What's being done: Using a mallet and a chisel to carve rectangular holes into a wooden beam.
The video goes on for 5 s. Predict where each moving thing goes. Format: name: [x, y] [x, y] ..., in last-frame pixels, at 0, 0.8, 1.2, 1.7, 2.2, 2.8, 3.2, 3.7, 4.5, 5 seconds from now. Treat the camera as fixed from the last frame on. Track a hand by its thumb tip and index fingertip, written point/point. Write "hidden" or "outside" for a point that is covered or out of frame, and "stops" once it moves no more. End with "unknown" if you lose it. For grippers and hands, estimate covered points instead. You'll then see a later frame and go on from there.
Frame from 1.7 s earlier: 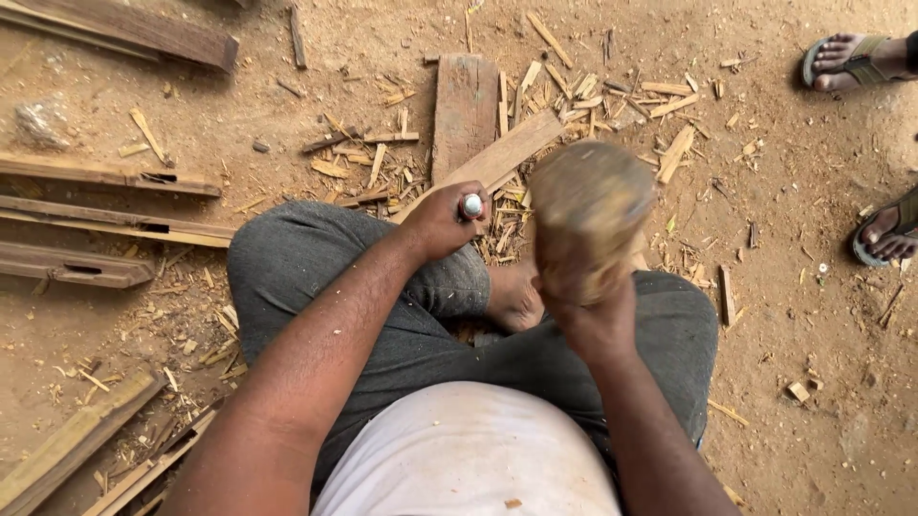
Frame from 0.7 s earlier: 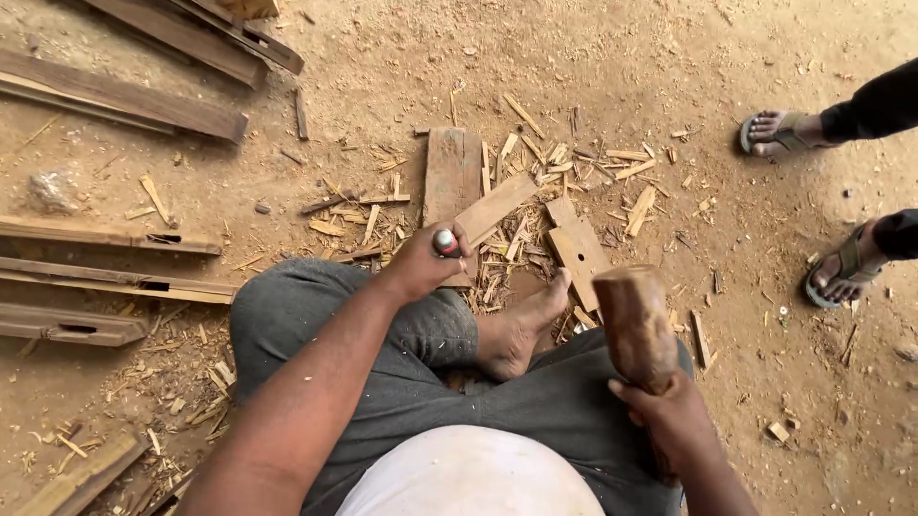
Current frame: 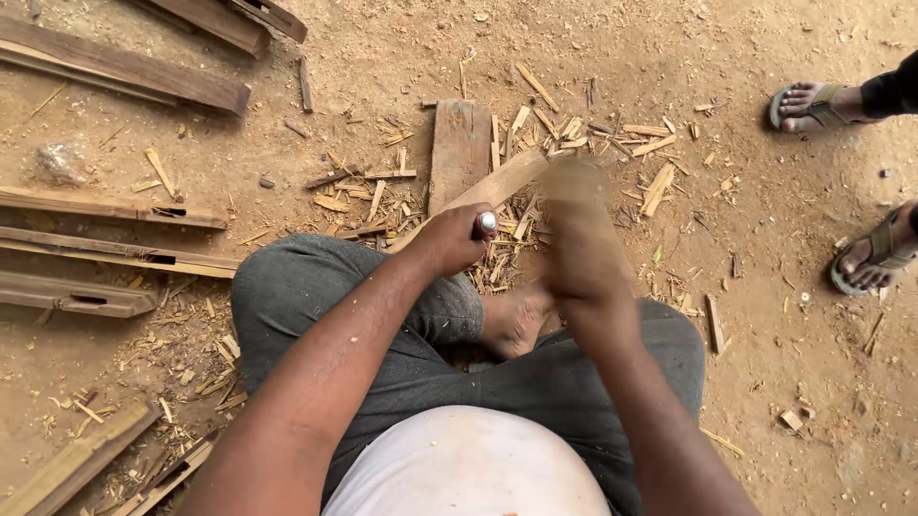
wooden mallet: [581, 229] [590, 267] [638, 307] [631, 304] [788, 282] [607, 316] [649, 293] [651, 289] [653, 292] [829, 256]
chisel with red and black handle: [485, 225] [459, 217] [457, 213] [456, 224] [460, 240] [429, 188] [452, 223] [452, 230] [451, 234] [480, 235]
left hand: [481, 244]/[489, 226] [466, 241]/[472, 229] [471, 238]/[470, 227] [470, 242]/[466, 236] [474, 256]/[476, 245] [439, 195]/[427, 170] [470, 241]/[473, 219] [471, 246]/[473, 234] [473, 247]/[472, 235] [488, 248]/[486, 238]
right hand: [565, 293]/[562, 273] [573, 333]/[602, 301] [619, 359]/[644, 343] [618, 357]/[647, 342] [724, 261]/[752, 237] [596, 379]/[623, 321] [636, 344]/[657, 323] [636, 344]/[654, 314] [636, 344]/[654, 315] [712, 285]/[735, 251]

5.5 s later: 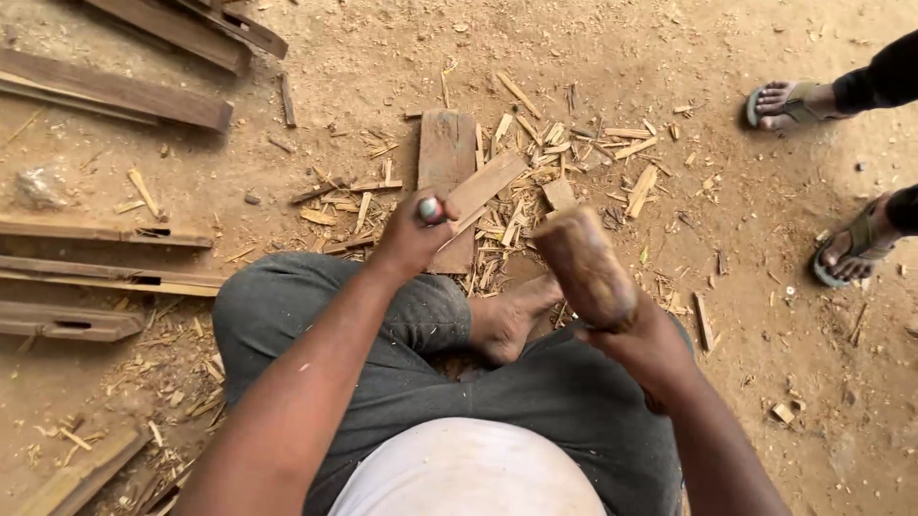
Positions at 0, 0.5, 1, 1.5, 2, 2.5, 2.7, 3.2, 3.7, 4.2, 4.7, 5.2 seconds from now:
wooden mallet: [590, 272] [626, 274] [491, 247] [434, 293] [616, 303] [631, 304] [635, 302] [770, 247] [517, 251] [640, 310] [616, 295] [529, 214]
chisel with red and black handle: [432, 211] [432, 245] [431, 246] [431, 247] [430, 248] [432, 246] [432, 246] [433, 227] [426, 236] [418, 245] stops
left hand: [454, 233]/[454, 218] [448, 259]/[448, 245] [454, 251]/[457, 247] [446, 248]/[446, 236] [453, 256]/[451, 243] [453, 256]/[454, 246] [450, 254]/[452, 241] [452, 243]/[453, 231] [475, 229]/[476, 203] [444, 255]/[441, 241] [440, 258]/[438, 246] [439, 264]/[437, 251]
right hand: [581, 341]/[606, 306] [585, 336]/[620, 305] [500, 286]/[545, 206] [471, 289]/[480, 218] [606, 364]/[637, 313] [617, 362]/[642, 323] [619, 359]/[647, 320] [691, 304]/[713, 274] [530, 307]/[556, 266] [616, 364]/[643, 335] [602, 352]/[646, 311] [510, 323]/[560, 239]

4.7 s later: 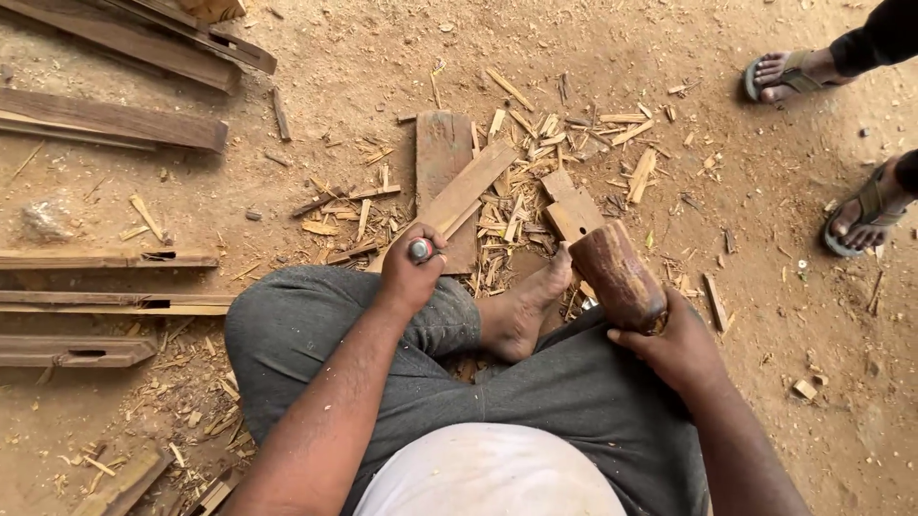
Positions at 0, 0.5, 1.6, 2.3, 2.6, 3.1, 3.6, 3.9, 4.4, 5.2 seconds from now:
wooden mallet: [620, 280] [521, 207] [535, 234] [642, 284] [647, 283] [641, 274] [504, 244] [656, 197] [582, 277] [642, 264]
chisel with red and black handle: [422, 251] [417, 254] [417, 243] [426, 246] [426, 244] [435, 250] [449, 230] [458, 218] [467, 215] [452, 128]
left hand: [441, 259]/[437, 248] [440, 266]/[437, 253] [439, 251]/[431, 237] [446, 254]/[446, 242] [450, 253]/[448, 239] [455, 251]/[456, 238] [467, 238]/[466, 226] [475, 230]/[474, 223] [490, 221]/[482, 212] [459, 136]/[448, 112]
right hand: [611, 337]/[652, 292] [513, 317]/[555, 228] [558, 298]/[581, 238] [632, 344]/[651, 316] [637, 340]/[654, 314] [625, 332]/[654, 285] [523, 305]/[544, 245] [558, 275]/[591, 244] [594, 338]/[617, 275] [632, 310]/[655, 285]

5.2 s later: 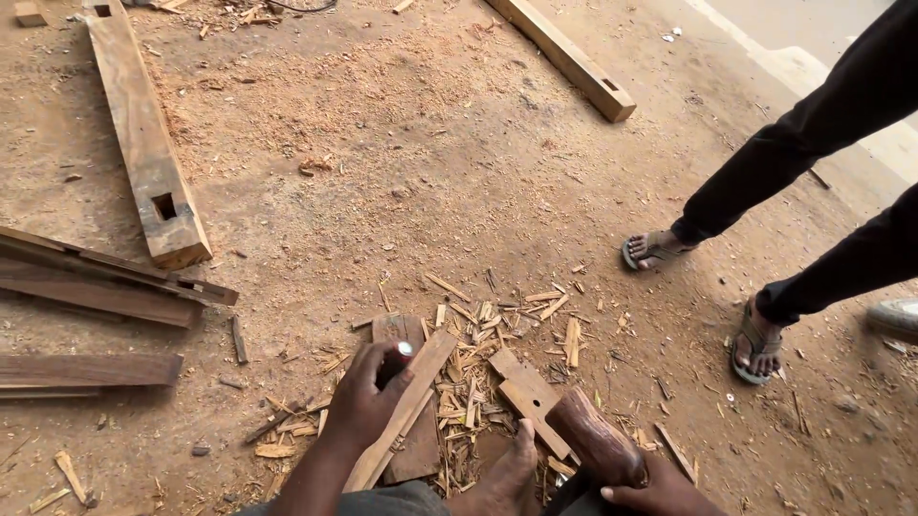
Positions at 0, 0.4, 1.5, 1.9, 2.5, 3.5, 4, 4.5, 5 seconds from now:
wooden mallet: [598, 440] [606, 446] [605, 436] [606, 446] [612, 447] [599, 429] [597, 422] [595, 413] [590, 417]
chisel with red and black handle: [394, 361] [393, 408] [383, 414] [382, 431] [389, 426] [375, 433] [368, 459] [354, 450] [368, 445]
light wooden beam workpiece: [409, 394] [409, 394] [409, 394] [409, 394] [409, 394] [409, 394] [409, 394] [406, 381] [444, 390]
left hand: [402, 367]/[388, 348] [418, 440]/[385, 389] [412, 437]/[392, 394] [409, 440]/[396, 394] [411, 442]/[395, 396] [402, 448]/[389, 387] [406, 463]/[380, 419] [384, 451]/[356, 426] [401, 444]/[377, 430]
right hand: [608, 493]/[618, 458] [617, 492]/[633, 464] [610, 492]/[624, 471] [615, 494]/[626, 475] [621, 499]/[637, 480] [592, 461]/[600, 439] unknown

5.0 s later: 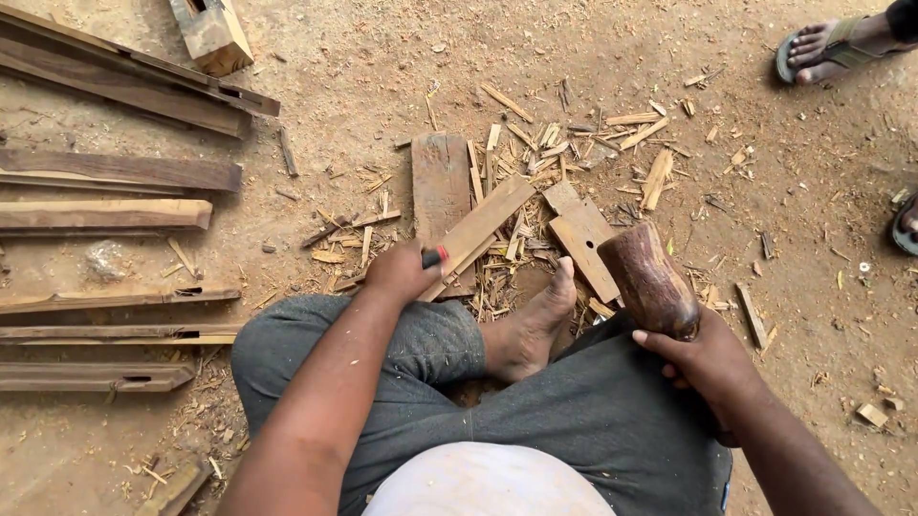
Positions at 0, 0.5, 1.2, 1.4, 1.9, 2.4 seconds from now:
wooden mallet: [651, 284] [649, 277] [513, 263] [425, 292] [428, 278] [628, 314]
chisel with red and black handle: [410, 265] [425, 277] [428, 273] [428, 275] [427, 281] [427, 287]
light wooden beam workpiece: [473, 232] [449, 242] stops
left hand: [442, 271]/[421, 253] [456, 280]/[446, 270] [453, 274]/[445, 266] [441, 262]/[440, 246] [429, 269]/[435, 255] [451, 288]/[446, 273]
right hand: [636, 336]/[659, 318] [638, 336]/[667, 315] [523, 342]/[557, 265] [475, 334]/[479, 250] [469, 289]/[473, 245] [624, 370]/[654, 314]

